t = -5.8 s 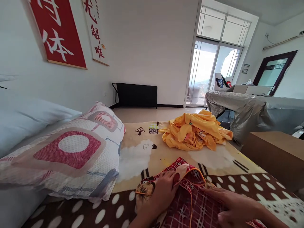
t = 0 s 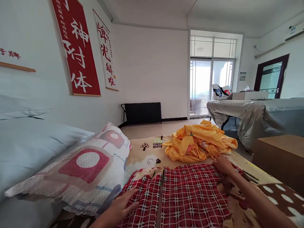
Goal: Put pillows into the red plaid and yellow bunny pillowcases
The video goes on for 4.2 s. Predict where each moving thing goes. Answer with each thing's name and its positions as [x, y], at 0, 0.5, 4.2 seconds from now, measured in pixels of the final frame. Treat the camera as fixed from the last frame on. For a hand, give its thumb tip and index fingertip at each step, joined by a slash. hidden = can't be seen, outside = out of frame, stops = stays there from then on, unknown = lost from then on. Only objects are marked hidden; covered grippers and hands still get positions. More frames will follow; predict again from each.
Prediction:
red plaid pillowcase: [188, 196] [181, 187] [181, 187]
left hand: [138, 203]/[140, 190] [143, 207]/[144, 193] [147, 196]/[142, 200]
right hand: [214, 162]/[215, 158] [177, 157]/[180, 155] [238, 178]/[237, 179]

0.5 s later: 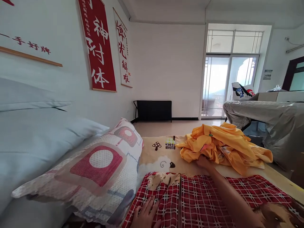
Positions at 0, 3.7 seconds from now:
left hand: [159, 220]/[159, 202] [167, 213]/[162, 218]
right hand: [194, 162]/[196, 160] outside/[297, 213]

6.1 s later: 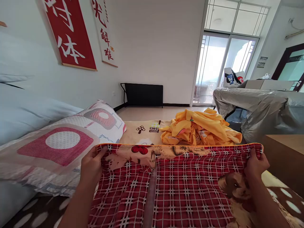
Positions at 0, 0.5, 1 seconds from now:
left hand: [108, 146]/[106, 146] [114, 153]/[114, 153] [119, 154]/[117, 147]
right hand: [251, 149]/[250, 152] [235, 149]/[238, 148] [231, 148]/[235, 144]

